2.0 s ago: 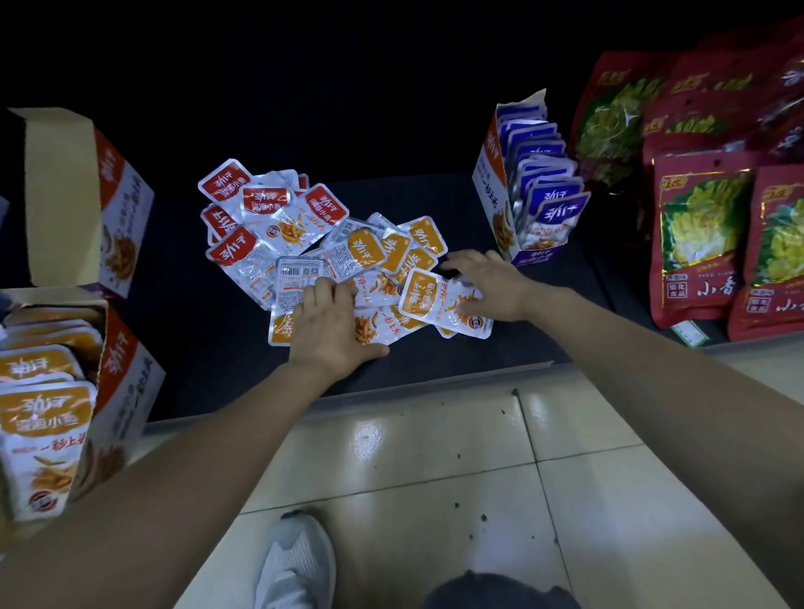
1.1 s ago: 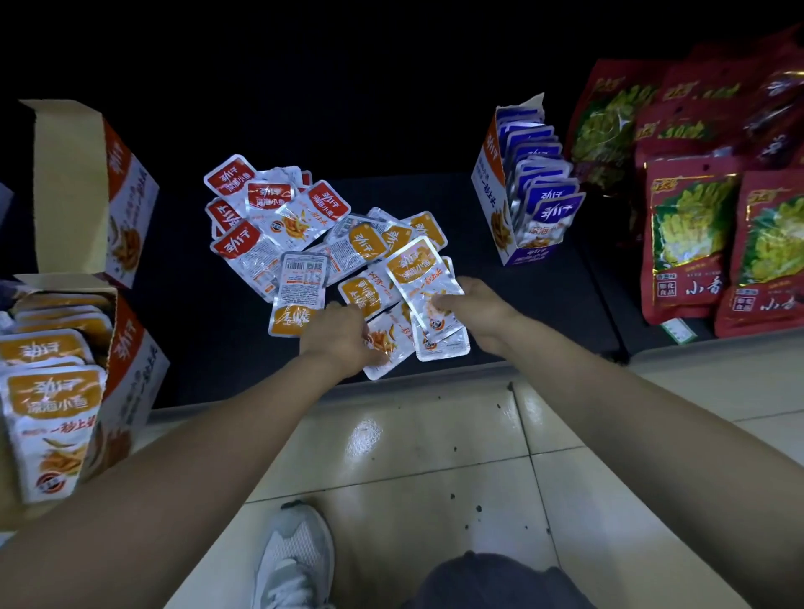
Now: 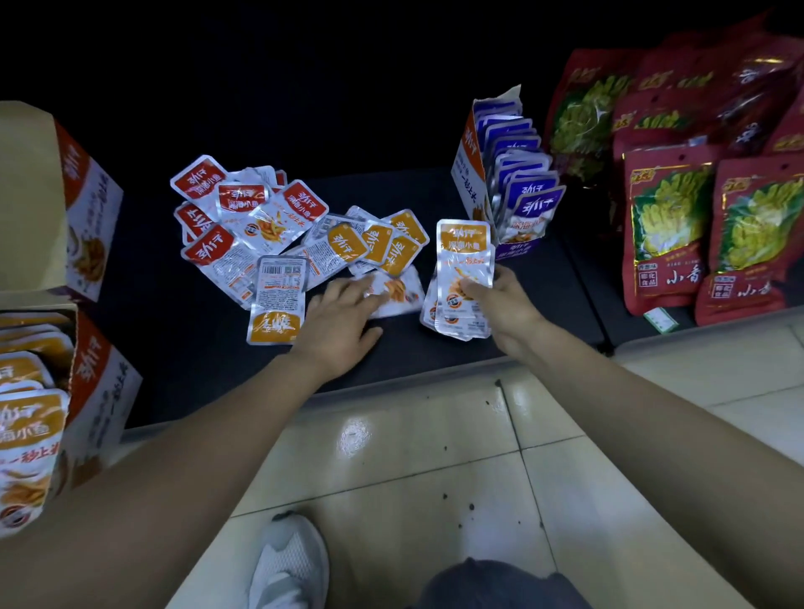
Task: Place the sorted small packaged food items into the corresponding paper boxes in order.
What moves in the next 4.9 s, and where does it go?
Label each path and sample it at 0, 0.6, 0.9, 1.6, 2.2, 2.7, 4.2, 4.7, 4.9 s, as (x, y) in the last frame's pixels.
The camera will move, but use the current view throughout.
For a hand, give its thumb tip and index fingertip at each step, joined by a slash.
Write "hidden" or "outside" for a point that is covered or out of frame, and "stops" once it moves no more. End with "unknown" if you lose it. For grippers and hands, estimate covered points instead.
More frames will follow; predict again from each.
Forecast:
bunch of orange snack packets: (461, 279) (402, 304) (403, 276) (420, 302) (352, 264) (155, 285) outside outside outside
left hand: (383, 327)/(386, 290) (369, 327)/(353, 262) (376, 274)/(349, 236) (396, 314)/(393, 278) (353, 259)/(354, 250) (141, 267)/(171, 230) outside (124, 366)/(155, 342) (270, 347)/(275, 306)
right hand: (461, 282)/(469, 270) (413, 303)/(409, 289) (421, 277)/(412, 251) (437, 310)/(431, 269) (373, 280)/(369, 257) (146, 283)/(179, 233) (16, 492)/(93, 357) (228, 369)/(219, 342) (330, 337)/(324, 306)

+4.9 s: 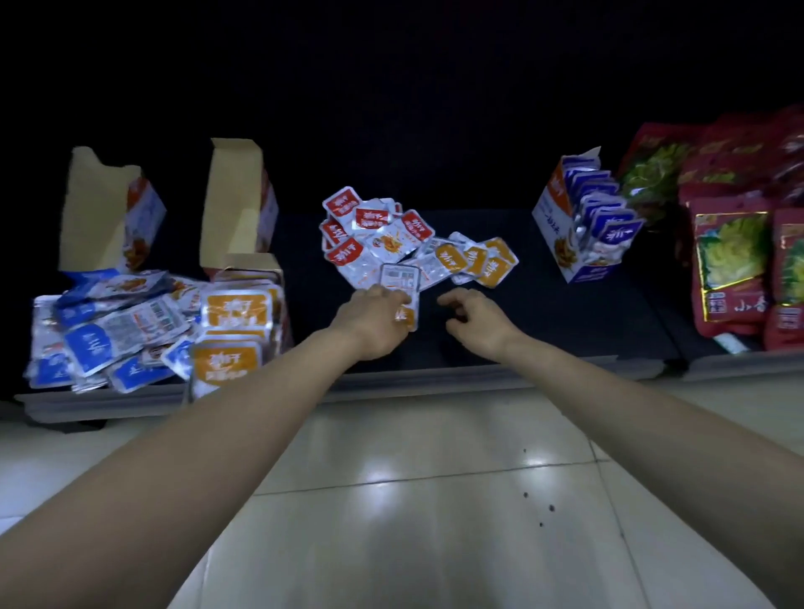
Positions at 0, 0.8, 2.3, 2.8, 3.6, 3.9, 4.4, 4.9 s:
bunch of orange snack packets: (450, 259) (458, 309) (472, 300) (419, 293) (403, 308) (435, 319) (431, 305) (448, 319)
orange snack packet: (400, 294) (416, 326) (411, 343) stops
left hand: (409, 320)/(407, 294) (426, 327)/(416, 300) (453, 289)/(451, 270) (411, 297)/(423, 288) (401, 303)/(411, 295) (443, 314)/(437, 310) (426, 300)/(418, 291) (457, 292)/(453, 306)
right hand: (447, 323)/(440, 300) (459, 319)/(465, 295) (478, 307)/(474, 287) (476, 331)/(467, 291) (467, 321)/(460, 317) (449, 302)/(446, 276) (508, 311)/(515, 287) (476, 282)/(470, 300)

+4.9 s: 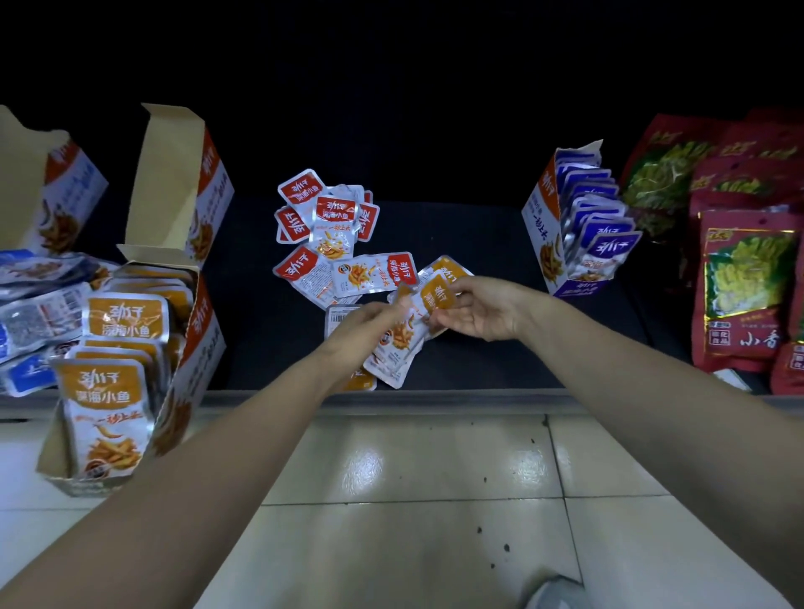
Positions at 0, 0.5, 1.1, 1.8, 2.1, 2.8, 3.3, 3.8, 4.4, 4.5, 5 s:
bunch of orange snack packets: (404, 331) (349, 303) (371, 304) (433, 306) (449, 305) (423, 296) (127, 299) outside (21, 451) (30, 437) (103, 416)
paper box of orange packets: (136, 370) (136, 370) (136, 370) (136, 370) (136, 370) (136, 370) (136, 370) (136, 370) (138, 371) (140, 365) (165, 351)
left hand: (411, 305)/(410, 318) (337, 303)/(340, 299) (357, 300)/(358, 297) (416, 316)/(419, 288) (419, 315)/(411, 283) (413, 312)/(400, 289) (186, 314)/(187, 280) (83, 451)/(59, 363) (129, 453)/(66, 343) (137, 447)/(80, 341) (144, 423)/(138, 360)
right hand: (441, 291)/(433, 311) (428, 311)/(463, 262) (455, 302)/(446, 298) (445, 311)/(452, 261) (461, 318)/(466, 297) (425, 289)/(432, 265) (189, 284)/(215, 238) (57, 405)/(65, 318) (101, 436)/(116, 312) (103, 433)/(115, 297) (138, 405)/(171, 320)

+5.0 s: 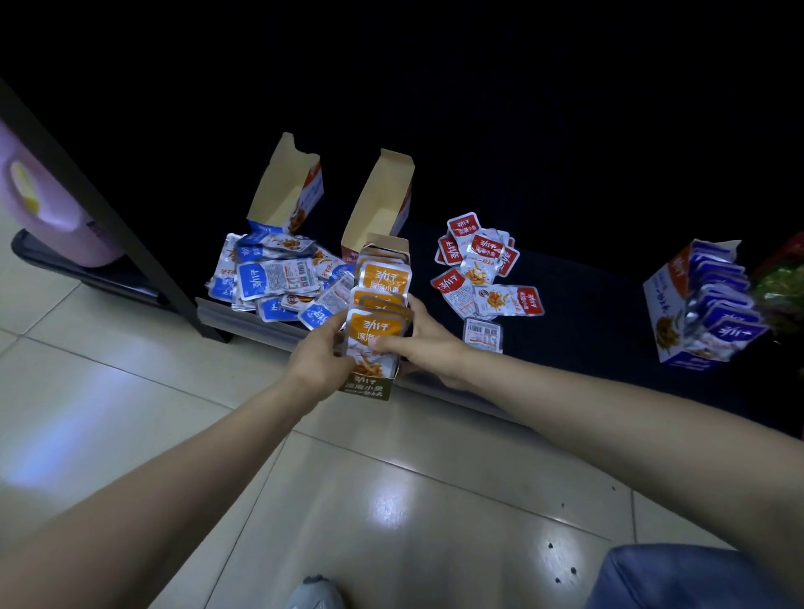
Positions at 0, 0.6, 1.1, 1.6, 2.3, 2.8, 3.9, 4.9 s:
bunch of orange snack packets: (373, 342) (605, 335) (618, 375) (611, 378) (611, 378) (611, 378) (606, 383) (694, 329)
orange snack packet: (482, 339) (482, 339) (482, 339) (488, 351) (486, 320) (649, 320) (610, 342) hidden
paper box of orange packets: (378, 316) (589, 318) (607, 342) (602, 342) (602, 342) (602, 342) (602, 342) (670, 297)
left hand: (354, 360)/(357, 318) (572, 350)/(574, 309) (585, 385)/(583, 335) (496, 372)/(457, 339) (449, 281)/(469, 320) (594, 337)/(604, 334) (595, 341)/(583, 310) (680, 316)/(662, 309)
right hand: (370, 344)/(388, 297) (587, 340)/(599, 301) (594, 385)/(621, 331) (604, 338)/(591, 304) (474, 325)/(476, 322) (655, 310)/(645, 311) (621, 340)/(615, 317) (670, 359)/(696, 357)

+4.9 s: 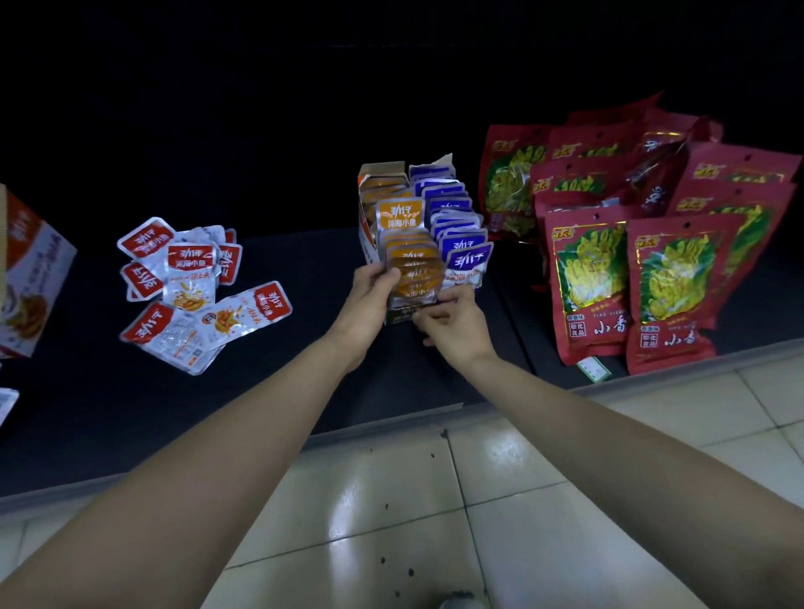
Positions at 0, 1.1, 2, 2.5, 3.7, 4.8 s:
paper box of orange packets: (398, 244) (364, 255) stops
red snack packet: (170, 337) (131, 353) outside outside stops
red snack packet: (246, 313) (226, 344) (211, 360) (160, 359) stops
left hand: (397, 270)/(390, 264) (166, 361)/(127, 333) (124, 396)/(110, 353) outside outside outside
right hand: (416, 315)/(438, 302) (242, 358)/(233, 333) (230, 383)/(255, 331) outside/(54, 380) outside (15, 394)/outside

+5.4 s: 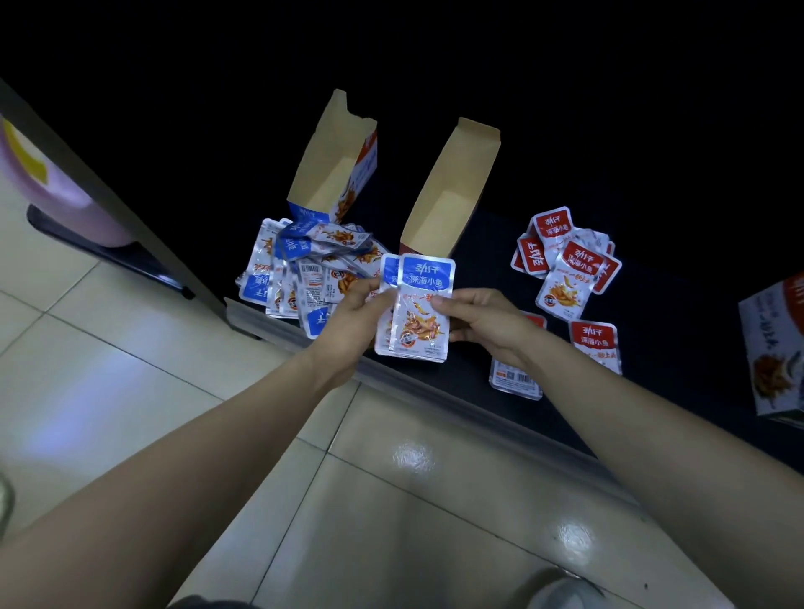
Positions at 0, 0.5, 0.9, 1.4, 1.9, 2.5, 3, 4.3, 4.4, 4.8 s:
blue snack packet: (421, 308) (316, 300) (322, 301) (336, 315) (314, 327) (321, 324) (364, 321) hidden hidden hidden
bunch of blue snack packets: (402, 306) (316, 301) (322, 303) (336, 316) (336, 309) (338, 307) (382, 310) (551, 307) (559, 327) (547, 334)
empty red and white paper box: (451, 191) (451, 191) (451, 191) (451, 191) (451, 191) (472, 207) (484, 206) stops
left hand: (395, 298)/(392, 282) (318, 305)/(300, 260) (321, 307)/(309, 269) (330, 312)/(333, 280) (322, 306)/(310, 288) (322, 302)/(310, 282) (364, 306)/(356, 285) (536, 328)/(526, 283) (544, 346)/(534, 288) (529, 356)/(552, 312)
right hand: (430, 303)/(422, 306) (390, 342)/(385, 292) (392, 307)/(401, 273) (427, 288)/(414, 278) (389, 305)/(369, 270) (400, 325)/(426, 274) (492, 351)/(513, 296) (536, 332)/(549, 285) (547, 353)/(560, 309) (530, 363)/(548, 316)

